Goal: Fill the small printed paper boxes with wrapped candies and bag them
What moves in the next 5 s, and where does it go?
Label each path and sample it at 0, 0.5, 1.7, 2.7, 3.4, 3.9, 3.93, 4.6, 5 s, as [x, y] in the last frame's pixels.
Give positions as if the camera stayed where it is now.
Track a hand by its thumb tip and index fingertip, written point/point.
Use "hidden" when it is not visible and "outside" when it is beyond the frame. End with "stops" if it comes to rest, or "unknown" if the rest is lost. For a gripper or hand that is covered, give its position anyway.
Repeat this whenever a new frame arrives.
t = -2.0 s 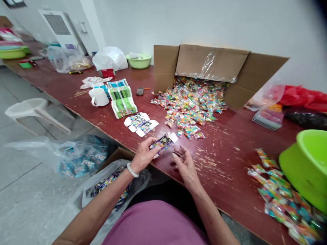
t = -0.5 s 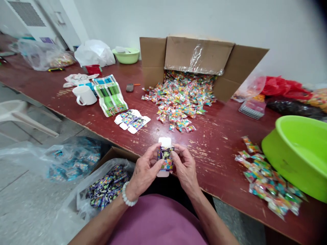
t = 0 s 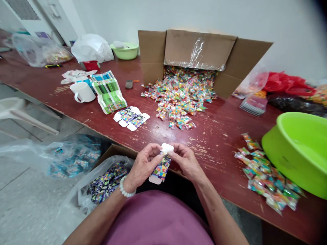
small purple printed paper box: [161, 165] [161, 165] [160, 161] [146, 181] [152, 160] [154, 161] [154, 161] [156, 164] [157, 164]
colorful wrapped candy: hidden hidden hidden [184, 124] [167, 146] [169, 148] [169, 148] hidden hidden
left hand: [165, 156]/[161, 149] [159, 146]/[170, 161] [162, 144]/[170, 152] [144, 185]/[149, 179] [155, 160]/[158, 152] [157, 162]/[160, 154] [158, 163]/[160, 154] [156, 147]/[164, 155] [158, 150]/[164, 153]
right hand: [169, 152]/[169, 148] [167, 152]/[164, 154] [168, 151]/[162, 151] [186, 122]/[183, 123] [171, 144]/[172, 141] [172, 145]/[173, 143] [172, 146]/[173, 144] [167, 150]/[167, 145] [164, 153]/[163, 147]

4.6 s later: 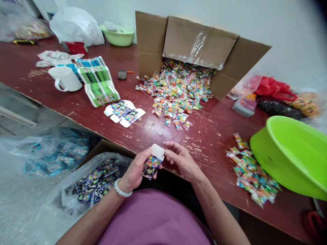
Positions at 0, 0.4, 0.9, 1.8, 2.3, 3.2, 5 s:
small purple printed paper box: [152, 165] [154, 165] [152, 166] [152, 166] [99, 174] hidden hidden
clear plastic bag of purple boxes: [93, 182] [93, 182] [93, 182] [93, 182] [93, 182] [101, 184] [80, 173]
left hand: [153, 147]/[160, 155] [155, 151]/[160, 153] [154, 145]/[162, 155] [151, 146]/[159, 150] [102, 170]/[103, 165] [78, 198]/[71, 200] [72, 154]/[72, 149]
right hand: [165, 150]/[164, 144] [162, 154]/[160, 147] [161, 155]/[156, 158] [147, 177]/[151, 150] [144, 174]/[144, 159] [128, 175]/[129, 162] unknown

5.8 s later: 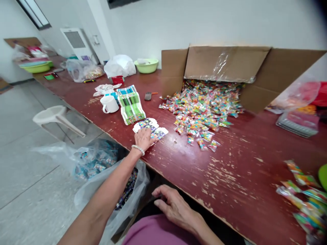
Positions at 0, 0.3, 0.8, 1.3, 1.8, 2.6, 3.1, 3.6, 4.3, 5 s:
small purple printed paper box: [158, 134] [160, 140] [179, 175] [183, 183] [184, 187] [177, 185] [177, 193] [173, 191] [175, 189] [162, 212]
left hand: [158, 137]/[151, 134] [161, 141]/[155, 141] [183, 181]/[183, 176] [198, 202]/[195, 197] [196, 200]/[191, 198] [181, 183]/[174, 170] [179, 178]/[175, 175] [173, 169]/[181, 182] [178, 173]/[183, 168] [161, 217]/[165, 206]
right hand: [158, 203]/[154, 200] [161, 203]/[157, 199] [189, 164]/[190, 160] [192, 174]/[189, 167] [185, 183]/[180, 175] [183, 176]/[182, 170] [183, 177]/[182, 172] [181, 177]/[182, 178] [182, 182]/[181, 184] [213, 146]/[215, 147]

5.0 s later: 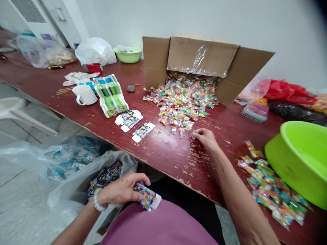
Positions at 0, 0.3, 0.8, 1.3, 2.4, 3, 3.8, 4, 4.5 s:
small purple printed paper box: [146, 197] [149, 177] [154, 174] [155, 180] [131, 176] hidden hidden hidden hidden
small purple printed paper box: [143, 131] [143, 131] [143, 131] [143, 131] [143, 131] [143, 130] [157, 176] [156, 168] [160, 174]
colorful wrapped candy: [193, 137] [175, 153] hidden hidden hidden hidden hidden hidden hidden
left hand: [144, 201]/[149, 191] [153, 183]/[151, 177] [154, 160]/[162, 165] [156, 159]/[163, 167] [132, 162]/[139, 157] [145, 134]/[138, 130] [171, 180]/[168, 186] [171, 175]/[168, 176] [167, 184]/[171, 187]
right hand: [191, 134]/[194, 135] [178, 150]/[181, 149] [168, 161]/[165, 161] [163, 167]/[159, 165] [153, 170]/[151, 167] [171, 152]/[169, 153] [163, 160]/[160, 155] [164, 160]/[162, 150] [167, 160]/[168, 152]

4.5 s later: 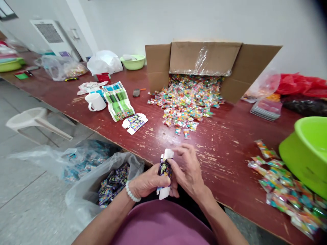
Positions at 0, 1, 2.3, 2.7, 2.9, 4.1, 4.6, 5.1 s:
small purple printed paper box: [165, 172] [164, 170] [163, 173] [164, 171] [163, 171] [157, 158] [164, 171] [162, 169]
colorful wrapped candy: [186, 133] [186, 133] [186, 133] [186, 133] [186, 133] [170, 156] [170, 160] [166, 159]
left hand: [171, 181]/[176, 185] [176, 171]/[174, 174] [163, 155]/[173, 162] [161, 152]/[174, 172] [161, 153]/[174, 161] [156, 159]/[155, 152] [169, 179]/[170, 170] [169, 167]/[171, 161]
right hand: [171, 160]/[171, 151] [170, 160]/[172, 162] [170, 158]/[167, 159] [168, 156]/[169, 159] [169, 158]/[169, 162] [178, 157]/[174, 155] [175, 158]/[173, 152] [172, 153]/[169, 153]

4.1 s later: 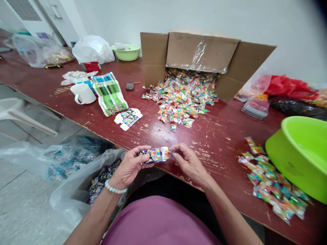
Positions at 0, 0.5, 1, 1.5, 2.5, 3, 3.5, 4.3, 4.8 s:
small purple printed paper box: [152, 156] [161, 169] [158, 167] [157, 167] [153, 171] [152, 170] hidden hidden hidden
small purple printed paper box: [131, 119] [131, 119] [131, 119] [131, 119] [131, 119] [131, 119] [131, 119] [144, 134] [153, 170]
left hand: [152, 156]/[150, 149] [165, 177]/[166, 167] [165, 165]/[167, 158] [155, 151]/[167, 161] [153, 147]/[163, 158] [151, 147]/[165, 153] [120, 161]/[120, 154] [142, 140]/[135, 140] [154, 181]/[166, 174]
right hand: [174, 154]/[170, 152] [172, 156]/[169, 149] [169, 151]/[165, 151] [166, 152]/[166, 152] [159, 161]/[157, 163] [156, 157]/[157, 160] [167, 142]/[167, 141] [170, 138]/[170, 134] [159, 156]/[157, 145]

